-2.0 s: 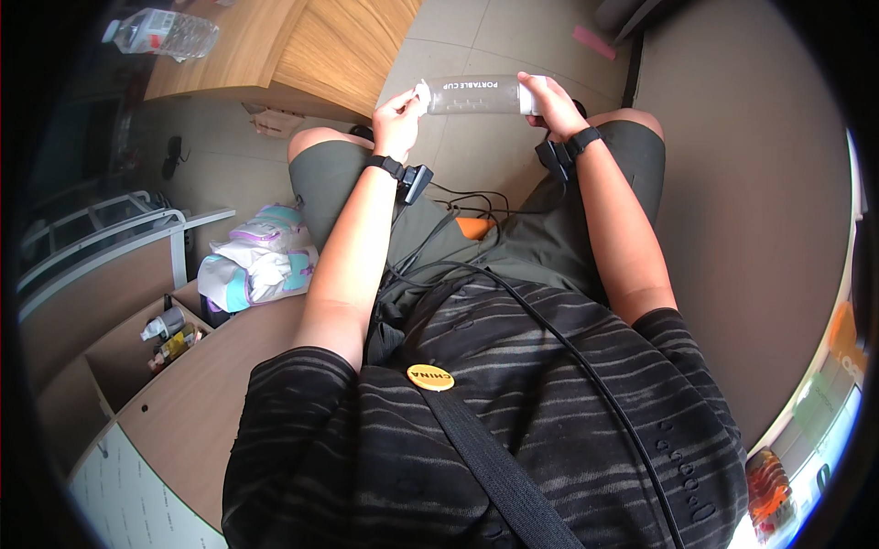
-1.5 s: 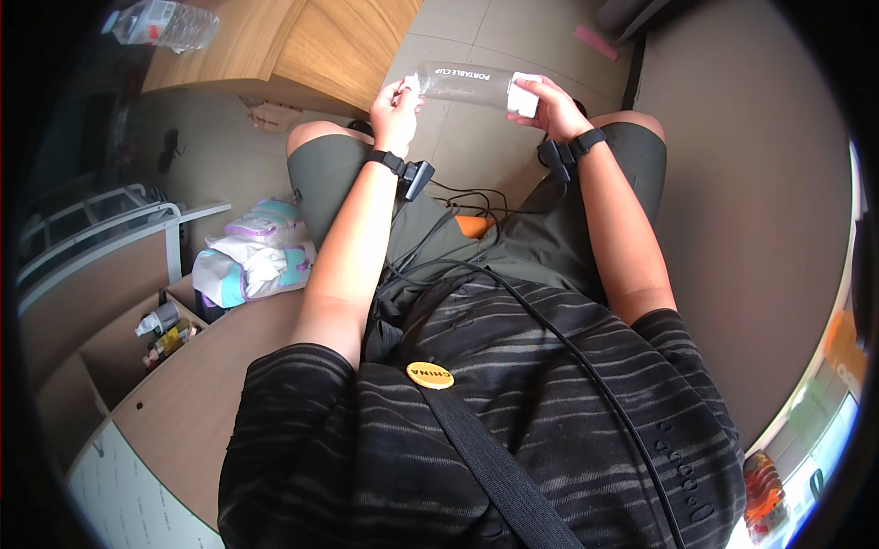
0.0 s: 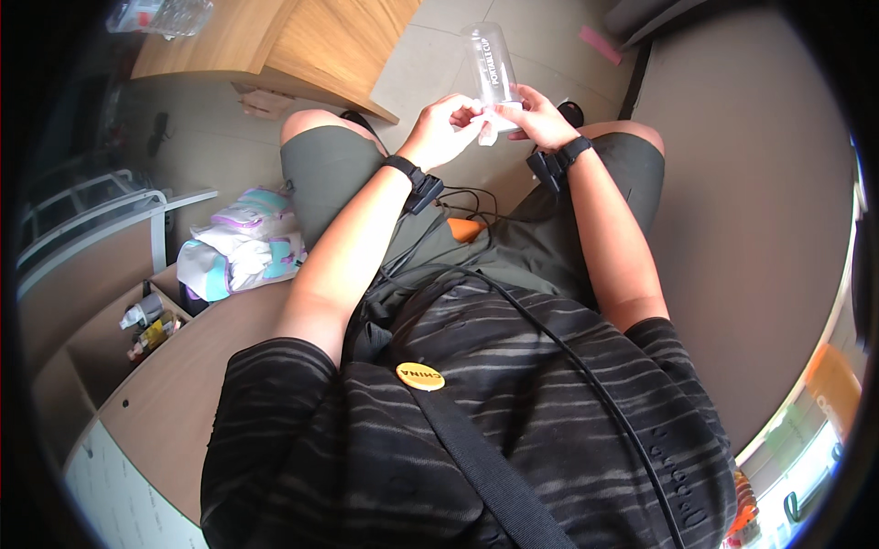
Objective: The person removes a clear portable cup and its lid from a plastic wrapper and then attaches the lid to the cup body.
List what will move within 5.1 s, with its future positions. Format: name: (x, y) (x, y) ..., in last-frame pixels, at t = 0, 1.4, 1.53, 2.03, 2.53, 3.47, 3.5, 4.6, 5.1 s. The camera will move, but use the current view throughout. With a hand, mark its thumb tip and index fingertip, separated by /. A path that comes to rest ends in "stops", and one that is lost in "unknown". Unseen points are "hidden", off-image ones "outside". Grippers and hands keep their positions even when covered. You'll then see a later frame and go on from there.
clear portable cup with white lid: (494, 75) (537, 61) (537, 63) (534, 80) (541, 82) (532, 87) (533, 87) (547, 79) (538, 81)
white tissue: (485, 124) (466, 94) (471, 100) (475, 116) (474, 113) (467, 125) stops
left hand: (481, 121)/(480, 115) (468, 98)/(467, 89) (471, 103)/(467, 95) (480, 119)/(468, 108) (475, 121)/(472, 112) (469, 127)/(467, 115) (469, 128)/(466, 118) (468, 112)/(469, 107) (469, 108)/(468, 107)
right hand: (494, 107)/(507, 89) (498, 78)/(525, 69) (499, 78)/(524, 71) (499, 99)/(521, 85) (510, 91)/(528, 83) (499, 111)/(522, 89) (498, 112)/(521, 89) (505, 93)/(541, 73) (493, 101)/(521, 73)

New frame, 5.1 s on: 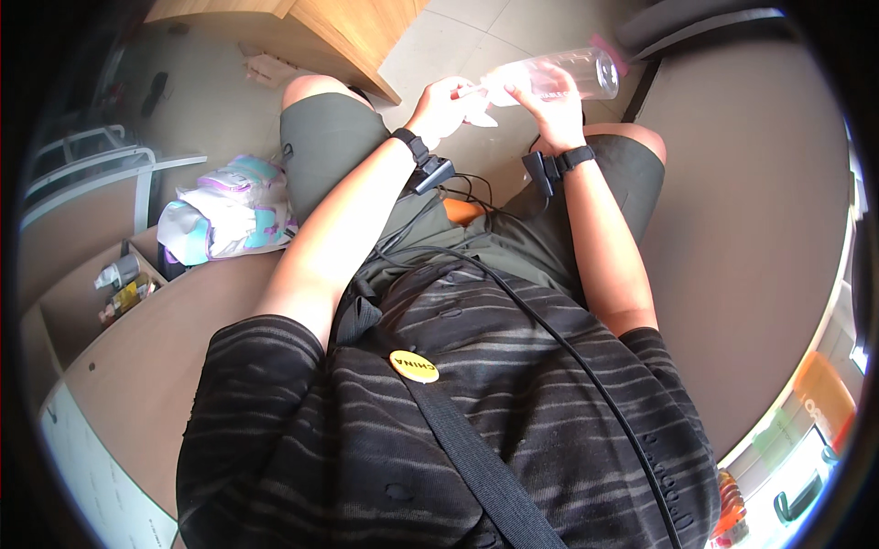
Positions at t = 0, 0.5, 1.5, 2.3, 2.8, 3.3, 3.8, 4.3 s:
left hand: (480, 94)/(479, 93) (482, 92)/(480, 91) (481, 100)/(476, 87) (485, 99)/(483, 92) (480, 93)/(475, 88) (488, 95)/(484, 90) (487, 104)/(487, 98) (476, 91)/(474, 75)

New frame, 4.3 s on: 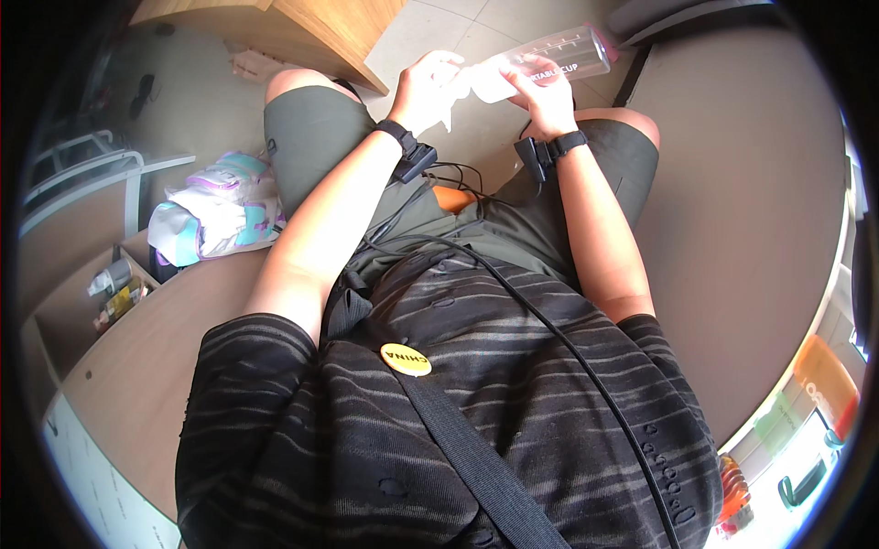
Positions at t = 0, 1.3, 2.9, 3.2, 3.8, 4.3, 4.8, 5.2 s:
clear portable cup with white lid: (540, 63) (538, 64) (528, 69) (569, 63) (546, 63) (555, 66) (527, 76) (488, 76)
white tissue: (452, 97) (457, 92) (458, 113) (466, 113) (469, 82) (468, 103) (473, 107) (463, 75)
left hand: (463, 78)/(462, 62) (464, 80)/(468, 77) (468, 94)/(463, 87) (469, 92)/(467, 90) (457, 64)/(461, 58) (471, 85)/(471, 80) (473, 86)/(474, 81) (464, 81)/(468, 70)
right hand: (505, 73)/(522, 61) (507, 71)/(518, 64) (492, 88)/(506, 76) (550, 53)/(540, 53) (515, 69)/(520, 60) (535, 60)/(526, 55) (501, 100)/(518, 71) (486, 93)/(495, 80)

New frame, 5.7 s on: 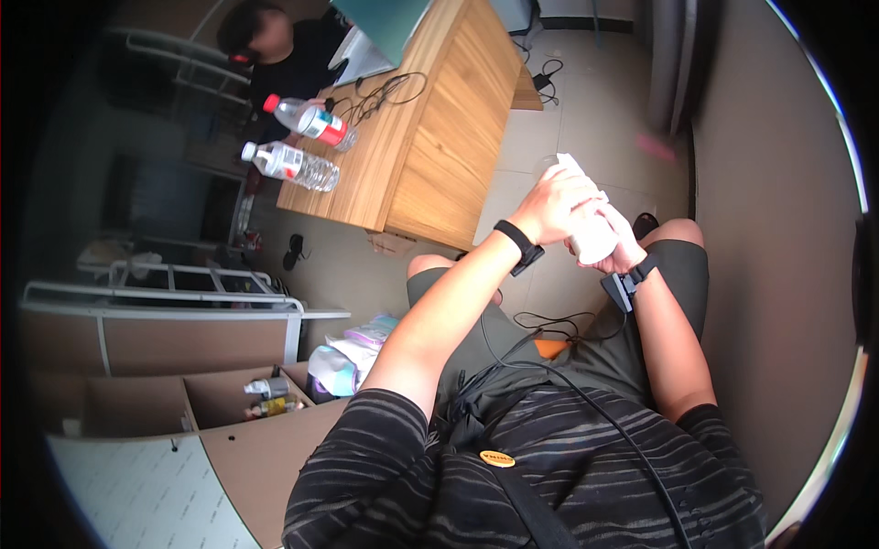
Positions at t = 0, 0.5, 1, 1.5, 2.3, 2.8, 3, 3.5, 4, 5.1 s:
clear portable cup with white lid: (577, 209) (578, 191) (572, 225) (564, 209) (544, 209) (568, 184) (575, 180) (575, 182) (565, 183) (556, 205)
white tissue: (569, 170) (569, 192) (550, 179) (559, 197) (515, 183) (573, 170) (569, 170) (542, 160) (571, 174) (567, 199)
left hand: (592, 208)/(597, 200) (567, 203)/(577, 193) (580, 215)/(577, 202) (591, 262)/(584, 202) (518, 223)/(522, 199) (599, 222)/(615, 177) (585, 218)/(597, 166) (574, 204)/(573, 153) (590, 220)/(604, 174) (564, 207)/(574, 188)
right hand: (599, 199)/(569, 215) (586, 195)/(563, 192) (584, 207)/(560, 229) (583, 194)/(550, 205) (572, 202)/(562, 205) (611, 181)/(609, 187) (628, 175)/(612, 182) (622, 176)/(606, 183) (615, 179)/(598, 181) (591, 187)/(579, 198)

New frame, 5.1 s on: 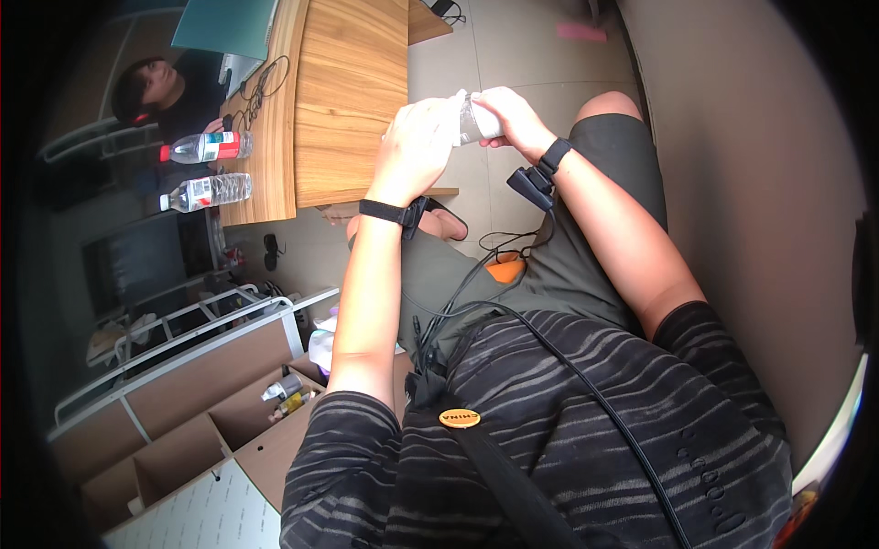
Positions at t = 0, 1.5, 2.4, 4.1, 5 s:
clear portable cup with white lid: (446, 125) (445, 143) (452, 143) (461, 135) (455, 155)
white tissue: (450, 115) (453, 160) (455, 141) (480, 139) (461, 147)
left hand: (449, 125)/(454, 101) (461, 152)/(448, 130) (477, 161)/(465, 115) (478, 147)/(472, 104) (480, 175)/(482, 154)
right hand: (476, 92)/(472, 108) (464, 109)/(467, 119) (467, 110)/(467, 119) (481, 98)/(472, 115) (454, 153)/(474, 151)

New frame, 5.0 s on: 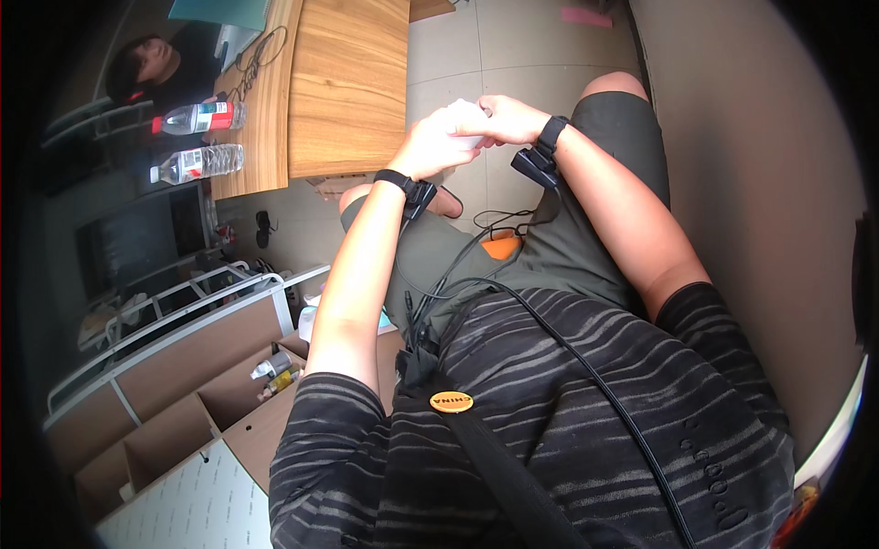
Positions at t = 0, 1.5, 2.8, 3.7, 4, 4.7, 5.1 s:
clear portable cup with white lid: (453, 129) (437, 78) (409, 100) (409, 105) (409, 95) (432, 103) (446, 81)
white tissue: (460, 121) (398, 100) (436, 114) (357, 93) (409, 80) (390, 101) (473, 68)
left hand: (479, 150)/(481, 128) (441, 107)/(440, 72) (468, 156)/(472, 120) (317, 109)/(346, 75) (340, 109)/(396, 62) (438, 126)/(426, 88) (491, 102)/(464, 63)
right hand: (453, 126)/(472, 126) (506, 55)/(471, 76) (469, 110)/(449, 103) (459, 127)/(453, 99) (463, 118)/(457, 96) (477, 70)/(453, 118) (497, 77)/(462, 81)

